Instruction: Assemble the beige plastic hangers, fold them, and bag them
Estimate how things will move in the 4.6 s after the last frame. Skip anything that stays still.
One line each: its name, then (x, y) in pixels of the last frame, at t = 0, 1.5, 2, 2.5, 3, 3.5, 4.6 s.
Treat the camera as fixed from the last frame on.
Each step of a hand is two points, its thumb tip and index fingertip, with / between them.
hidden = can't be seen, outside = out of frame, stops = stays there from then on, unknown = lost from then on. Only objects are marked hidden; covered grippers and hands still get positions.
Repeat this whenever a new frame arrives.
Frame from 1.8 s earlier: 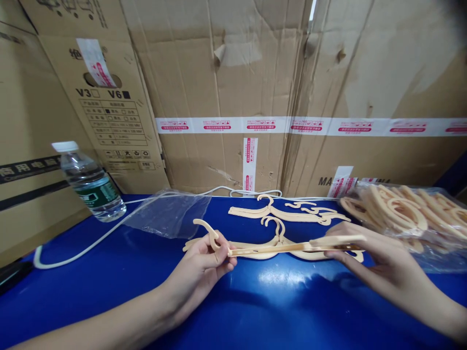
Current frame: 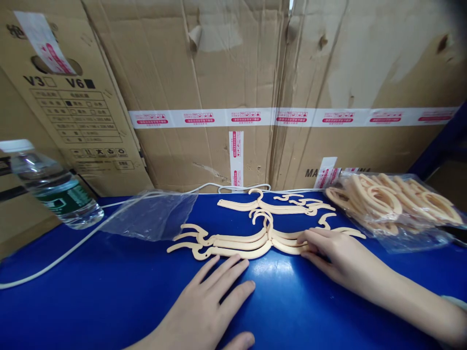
small beige hanger end piece: (293, 197) (293, 197) (293, 197) (293, 197) (296, 198) (298, 194) (232, 254)

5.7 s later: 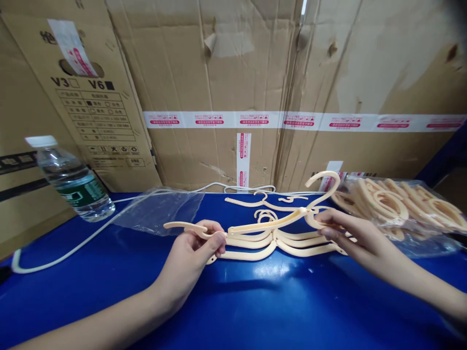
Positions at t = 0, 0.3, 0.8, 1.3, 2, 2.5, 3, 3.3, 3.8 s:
beige plastic folding hanger: (303, 212) (306, 221) (301, 235) (292, 207) (277, 254) (276, 244) stops
small beige hanger end piece: (198, 231) (208, 231) (205, 236) (193, 235) (196, 254) (199, 250) stops
left hand: (229, 230)/(222, 237) (231, 233)/(224, 243) (234, 240)/(223, 250) (229, 236)/(227, 238) (263, 335)/(265, 298) (257, 331)/(262, 282) (257, 324)/(261, 282) (257, 327)/(265, 291) (257, 326)/(265, 292)
right hand: (323, 228)/(318, 230) (323, 230)/(317, 230) (324, 240)/(315, 238) (323, 238)/(313, 234) (316, 262)/(320, 272) (318, 251)/(321, 258) (317, 263)/(323, 272) (311, 267)/(311, 274) (325, 282)/(322, 283)

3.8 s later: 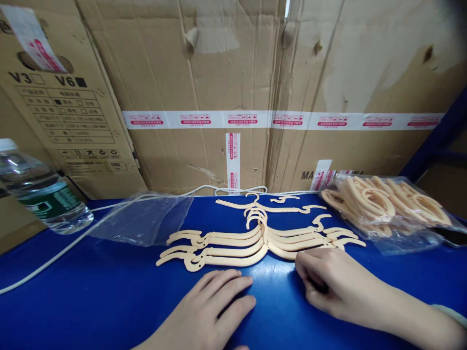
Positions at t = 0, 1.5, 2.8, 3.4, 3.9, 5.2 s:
left hand: (247, 343)/(256, 303) (250, 344)/(255, 302) (248, 344)/(253, 303) (247, 343)/(253, 302) (248, 345)/(253, 303) (244, 316)/(254, 295)
right hand: (317, 286)/(314, 289) (325, 298)/(319, 297) (327, 306)/(319, 307) (330, 308)/(323, 305) (337, 311)/(329, 305) (278, 200)/(276, 203)

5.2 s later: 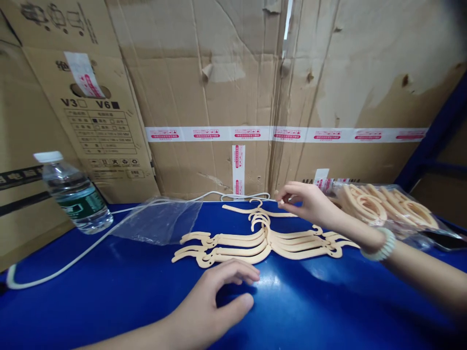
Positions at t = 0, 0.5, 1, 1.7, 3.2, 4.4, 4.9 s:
beige plastic folding hanger: (268, 243) (268, 243) (268, 243) (268, 243) (268, 243) (258, 222) (259, 222)
beige plastic folding hanger: (270, 249) (270, 249) (270, 249) (270, 249) (270, 249) (259, 225) (260, 225)
beige plastic folding hanger: (259, 208) (259, 208) (261, 209) (281, 216) (286, 213) (255, 211) (257, 211)
beige plastic folding hanger: (266, 237) (266, 237) (266, 237) (266, 237) (266, 237) (257, 218) (258, 218)
beige plastic folding hanger: (265, 231) (265, 231) (265, 231) (265, 231) (265, 231) (256, 215) (257, 215)
small beige hanger end piece: (198, 257) (198, 257) (198, 257) (198, 257) (198, 257) (200, 228) (199, 229)
small beige hanger end piece: (283, 201) (231, 260) (216, 249) (196, 240) (194, 236) (206, 214) (205, 213)
left hand: (252, 298)/(260, 282) (247, 264)/(250, 270) (233, 248)/(229, 248) (218, 243)/(211, 247) (227, 273)/(224, 278) (245, 266)/(238, 233) (240, 278)/(237, 240)
right hand: (280, 204)/(278, 206) (261, 307)/(244, 303) (281, 216)/(281, 219) (309, 238)/(303, 235) (312, 252)/(307, 245) (269, 229)/(266, 211) (299, 237)/(289, 227)

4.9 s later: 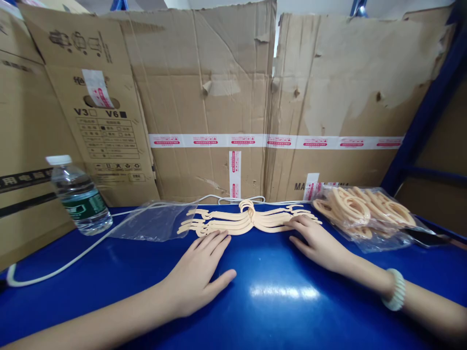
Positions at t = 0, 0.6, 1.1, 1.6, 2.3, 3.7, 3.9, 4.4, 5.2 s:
beige plastic folding hanger: (254, 225) (254, 225) (254, 225) (258, 226) (262, 226) (260, 230) (257, 230) (256, 229) (263, 285)
small beige hanger end piece: (196, 227) (198, 226) (198, 226) (201, 226) (205, 232) (212, 240) (218, 250) (217, 245) (227, 246)
left hand: (234, 272)/(232, 238) (224, 264)/(225, 236) (225, 265)/(225, 237) (227, 267)/(228, 239) (219, 270)/(238, 258) (228, 255)/(220, 226) (228, 256)/(232, 245) (228, 247)/(229, 244) (230, 244)/(223, 225)
right hand: (291, 235)/(281, 227) (297, 238)/(286, 230) (284, 240)/(281, 219) (262, 233)/(263, 213) (298, 237)/(289, 230) (299, 248)/(285, 241) (299, 248)/(284, 241) (320, 242)/(300, 234) (294, 236)/(289, 227)

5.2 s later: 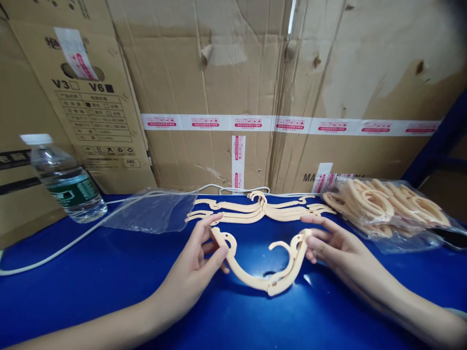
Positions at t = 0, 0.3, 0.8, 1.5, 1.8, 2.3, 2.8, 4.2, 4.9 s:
beige plastic folding hanger: (267, 286) (264, 297) (271, 282) (270, 290) (263, 290) (261, 285) (258, 270) stops
small beige hanger end piece: (227, 243) (237, 248) (257, 240) (258, 245) (255, 249) (255, 250) (251, 242) stops
left hand: (231, 242)/(224, 218) (239, 253)/(229, 257) (245, 293)/(254, 252) (248, 311)/(256, 249) (247, 314)/(257, 252) (244, 307)/(255, 278) (236, 296)/(251, 266) (230, 283)/(249, 269) (229, 279)/(252, 265)
right hand: (308, 234)/(300, 223) (303, 290)/(282, 280) (304, 298)/(277, 262) (303, 322)/(274, 271) (299, 330)/(268, 270) (297, 313)/(268, 284) (296, 312)/(267, 268) (298, 304)/(270, 269) (298, 303)/(271, 271)

